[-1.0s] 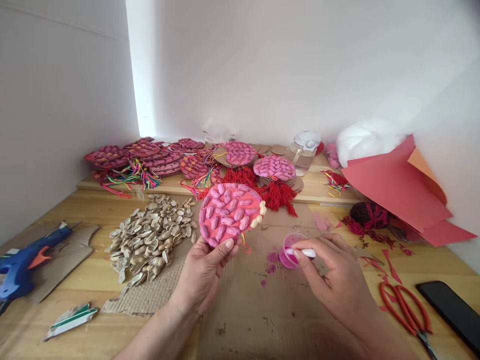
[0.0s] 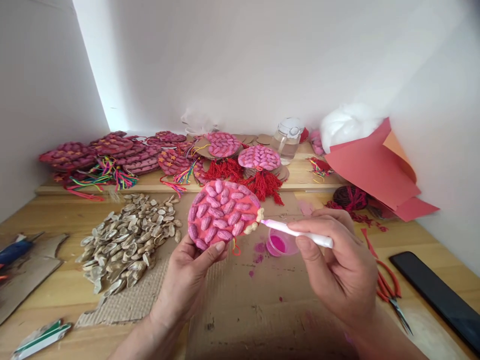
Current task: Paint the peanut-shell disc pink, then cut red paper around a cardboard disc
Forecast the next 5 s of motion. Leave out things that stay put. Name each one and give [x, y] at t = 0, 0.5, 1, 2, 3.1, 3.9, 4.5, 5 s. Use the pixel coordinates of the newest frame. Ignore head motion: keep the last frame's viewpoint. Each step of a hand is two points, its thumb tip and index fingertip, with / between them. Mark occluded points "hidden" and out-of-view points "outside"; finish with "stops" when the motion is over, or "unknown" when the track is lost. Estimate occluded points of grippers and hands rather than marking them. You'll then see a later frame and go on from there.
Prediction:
white paint pen: [298, 232] [299, 226] [298, 229] [299, 230] [296, 232] [300, 228] [292, 234] [287, 240]
right hand: [300, 238]/[293, 229] [302, 231]/[296, 222] [301, 234]/[295, 228] [302, 234]/[295, 229] [301, 237]/[294, 231] [306, 235]/[297, 229] [294, 232]/[293, 233] [290, 239]/[284, 244]

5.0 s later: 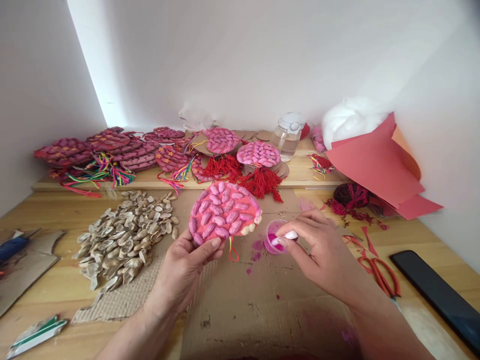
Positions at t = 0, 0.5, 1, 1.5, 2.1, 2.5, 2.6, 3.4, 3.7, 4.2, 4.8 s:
white paint pen: [285, 238] [300, 226] [302, 223] [304, 220] [307, 219] [308, 219] [308, 219] [305, 219] [301, 224] [288, 234] [284, 235]
right hand: [287, 237]/[281, 242] [302, 223]/[298, 223] [312, 223]/[304, 220] [313, 221]/[306, 218] [319, 222]/[310, 216] [321, 221]/[312, 217] [322, 221]/[313, 218] [317, 223]/[310, 218] [312, 228]/[305, 224] [291, 236]/[286, 233] [285, 240]/[281, 237]

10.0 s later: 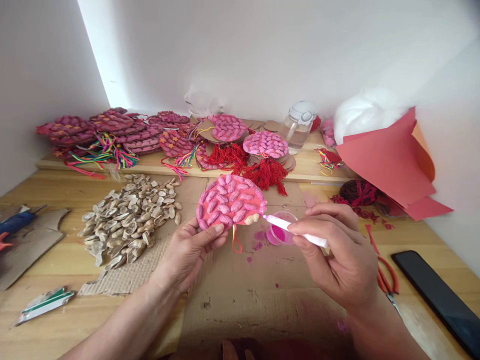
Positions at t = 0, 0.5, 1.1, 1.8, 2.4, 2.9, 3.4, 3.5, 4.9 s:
white paint pen: [295, 229] [296, 227] [294, 226] [291, 228] [301, 223] [297, 225] [328, 223] [332, 223] [317, 223]
left hand: [225, 225]/[220, 218] [226, 225]/[221, 218] [228, 226]/[220, 218] [231, 233]/[222, 214] [229, 230]/[221, 217] stops
right hand: [297, 232]/[293, 232] [298, 230]/[294, 229] [299, 230]/[295, 228] [295, 231]/[291, 231] [305, 229]/[300, 224] [302, 228]/[296, 226] [332, 227]/[330, 222] [332, 226]/[334, 221] [320, 231]/[318, 225]

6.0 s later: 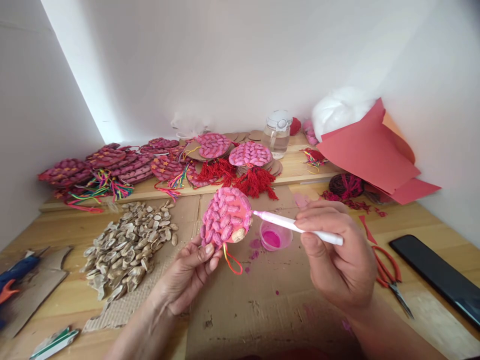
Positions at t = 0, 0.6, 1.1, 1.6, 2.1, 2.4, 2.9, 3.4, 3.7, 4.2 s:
white paint pen: [298, 226] [296, 228] [291, 234] [295, 231] [294, 229] [295, 230] [297, 223] [276, 232] [285, 227] [293, 230]
left hand: [217, 250]/[211, 239] [216, 249]/[210, 237] [214, 248]/[208, 237] [213, 247]/[210, 240] [215, 247]/[213, 237] [215, 247]/[211, 238] [214, 245]/[212, 230] [215, 242]/[211, 227] [217, 243]/[211, 227] [218, 244]/[213, 231]
right hand: [304, 236]/[302, 228] [304, 236]/[301, 230] [297, 244]/[293, 238] [300, 241]/[297, 235] [301, 236]/[297, 231] [303, 234]/[298, 231] [304, 231]/[300, 225] [277, 231]/[275, 235] [286, 224]/[285, 226] [297, 236]/[292, 230]

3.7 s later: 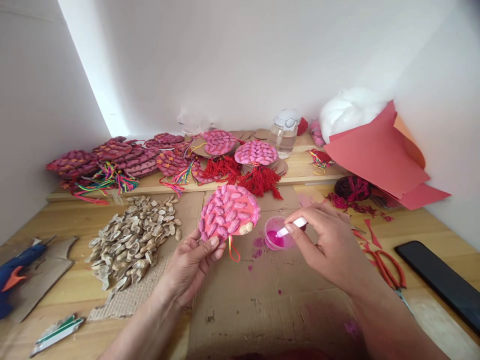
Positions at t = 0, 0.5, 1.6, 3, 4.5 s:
white paint pen: [291, 227] [301, 230] [309, 225] [292, 234] [284, 229]
left hand: [221, 240]/[216, 224] [222, 241]/[217, 228] [221, 243]/[217, 233] [221, 239]/[215, 225] [222, 242]/[216, 232]
right hand: [293, 225]/[291, 226] [306, 236]/[301, 231] [315, 231]/[310, 223] [296, 238]/[291, 233] [285, 229]/[281, 229]

